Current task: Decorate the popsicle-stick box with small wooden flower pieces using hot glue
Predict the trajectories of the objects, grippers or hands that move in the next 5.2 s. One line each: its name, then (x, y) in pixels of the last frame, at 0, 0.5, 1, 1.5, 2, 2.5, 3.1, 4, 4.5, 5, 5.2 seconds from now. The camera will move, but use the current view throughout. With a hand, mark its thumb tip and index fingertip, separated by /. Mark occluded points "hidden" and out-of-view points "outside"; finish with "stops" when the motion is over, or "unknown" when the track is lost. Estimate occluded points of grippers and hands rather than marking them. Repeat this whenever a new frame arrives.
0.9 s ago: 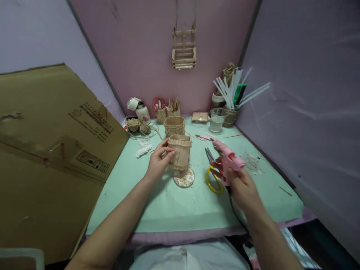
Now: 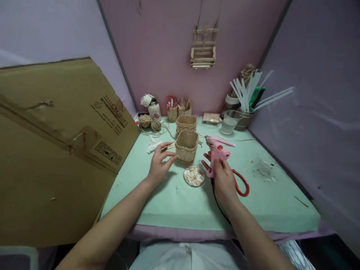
pink hot glue gun: (217, 154) (230, 184) (228, 187) (227, 186) (217, 190) (215, 191) (215, 191) (250, 177) (258, 185) stops
small wooden flower piece: hidden hidden (185, 176) (182, 165) (184, 167) (183, 167) (182, 167) (183, 165) (202, 179) (201, 188) (200, 189)
left hand: (176, 156)/(177, 156) (179, 174)/(183, 173) (182, 181)/(187, 184) (181, 165)/(179, 167) (184, 167)/(181, 169) (183, 167)/(181, 168) (182, 167)/(181, 169) (182, 164)/(181, 165) (203, 177)/(200, 178) (203, 184)/(201, 185) (203, 186)/(203, 187)
right hand: (215, 157)/(210, 152) (235, 186)/(218, 188) (232, 189)/(217, 195) (230, 192)/(213, 190) (218, 198)/(205, 192) (215, 199)/(205, 193) (216, 201)/(206, 192) (248, 183)/(250, 182) (236, 176)/(233, 172) (204, 184)/(202, 186) (202, 183)/(202, 188)

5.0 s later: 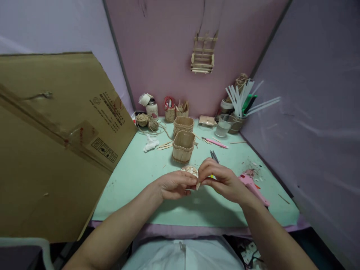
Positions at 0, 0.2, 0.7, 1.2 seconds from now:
small wooden flower piece: (197, 185) (197, 186) (201, 156) (197, 140)
left hand: (199, 182)/(197, 183) (200, 183)/(199, 185) (176, 160)/(177, 135) (187, 145)/(182, 129)
right hand: (200, 181)/(199, 184) (199, 180)/(198, 185) (203, 154)/(203, 159) (198, 136)/(198, 140)

